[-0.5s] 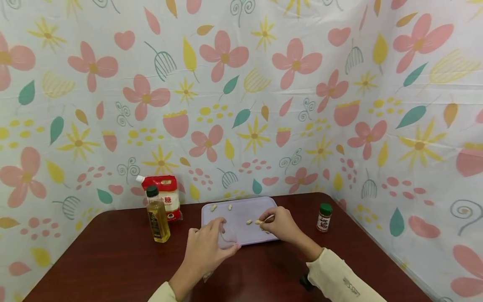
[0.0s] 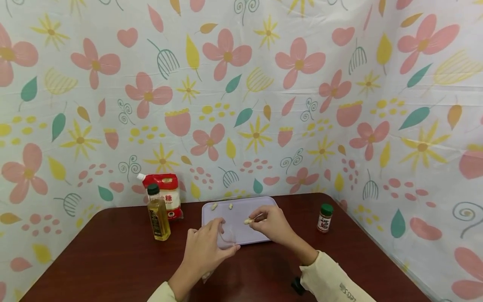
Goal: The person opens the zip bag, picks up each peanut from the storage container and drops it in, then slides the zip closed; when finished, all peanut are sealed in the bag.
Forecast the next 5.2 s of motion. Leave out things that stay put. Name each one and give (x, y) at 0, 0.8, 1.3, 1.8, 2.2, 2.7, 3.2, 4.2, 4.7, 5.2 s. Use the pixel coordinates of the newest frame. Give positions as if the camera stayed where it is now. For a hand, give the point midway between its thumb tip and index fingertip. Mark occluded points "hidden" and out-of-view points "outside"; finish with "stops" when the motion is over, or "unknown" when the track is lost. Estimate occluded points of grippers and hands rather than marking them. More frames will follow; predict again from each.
peanut in shell: hidden hidden hidden hidden hidden hidden (271, 228) (269, 225) (258, 222) (247, 220)
right hand: (257, 223) (240, 228) (246, 228) (261, 226) (272, 225) (279, 226) (280, 230) (277, 226) (264, 224) (253, 222)

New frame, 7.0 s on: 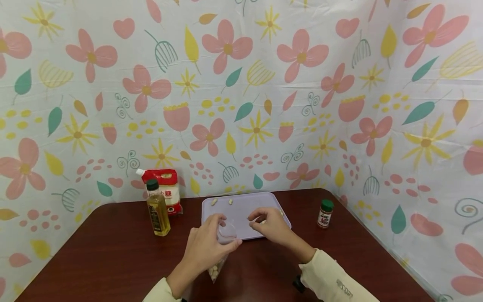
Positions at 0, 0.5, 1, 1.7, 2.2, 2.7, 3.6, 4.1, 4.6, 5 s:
peanut in shell: (267, 225) (267, 225) (267, 225) (267, 225) (268, 225) (266, 223) (257, 220) (242, 220) (236, 223) hidden
right hand: (256, 223) (270, 220) (275, 224) (275, 227) (276, 227) (274, 224) (262, 222) (249, 222) (242, 223) (245, 219)

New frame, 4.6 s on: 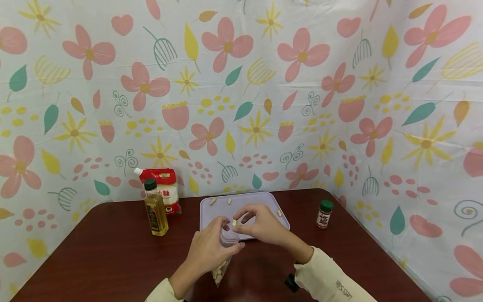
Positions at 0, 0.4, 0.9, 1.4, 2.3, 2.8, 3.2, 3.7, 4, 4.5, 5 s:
peanut in shell: (261, 222) (261, 222) (261, 222) (261, 222) (261, 222) (261, 222) (261, 222) (259, 222) (258, 219) (253, 214) (241, 217)
right hand: (241, 224) (244, 220) (253, 217) (262, 216) (269, 223) (268, 223) (268, 225) (266, 224) (265, 221) (259, 217) (247, 219)

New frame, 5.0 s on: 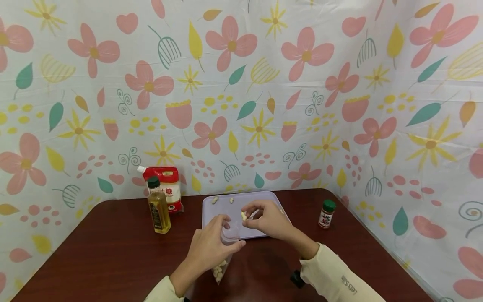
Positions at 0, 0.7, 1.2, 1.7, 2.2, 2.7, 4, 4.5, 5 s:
peanut in shell: (251, 215) (251, 215) (251, 215) (251, 215) (251, 215) (250, 214) (247, 214) (246, 209) (240, 212)
right hand: (250, 218) (244, 220) (252, 214) (258, 214) (260, 215) (259, 217) (254, 215) (252, 212) (246, 215)

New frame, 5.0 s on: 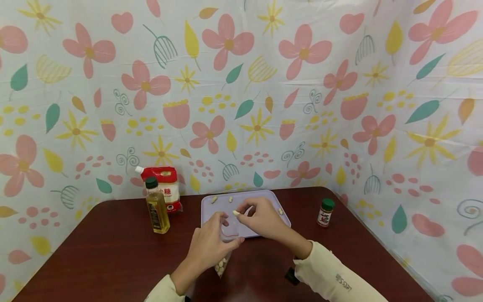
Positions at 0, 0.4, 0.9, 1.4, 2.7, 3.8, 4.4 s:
right hand: (243, 215) (242, 217) (250, 211) (264, 209) (286, 210) (287, 213) (282, 210)

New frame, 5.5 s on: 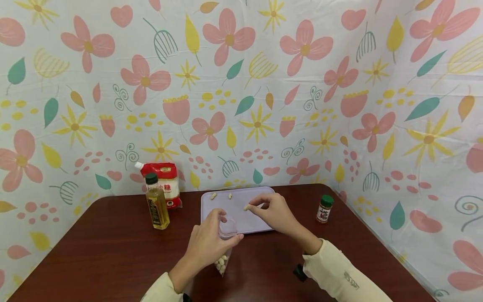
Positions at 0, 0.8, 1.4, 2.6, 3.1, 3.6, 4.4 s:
peanut in shell: hidden hidden hidden (261, 208) (257, 209) (250, 205) (233, 209)
right hand: (255, 208) (245, 211) (262, 203) (271, 210) (265, 210) (258, 206) (243, 210)

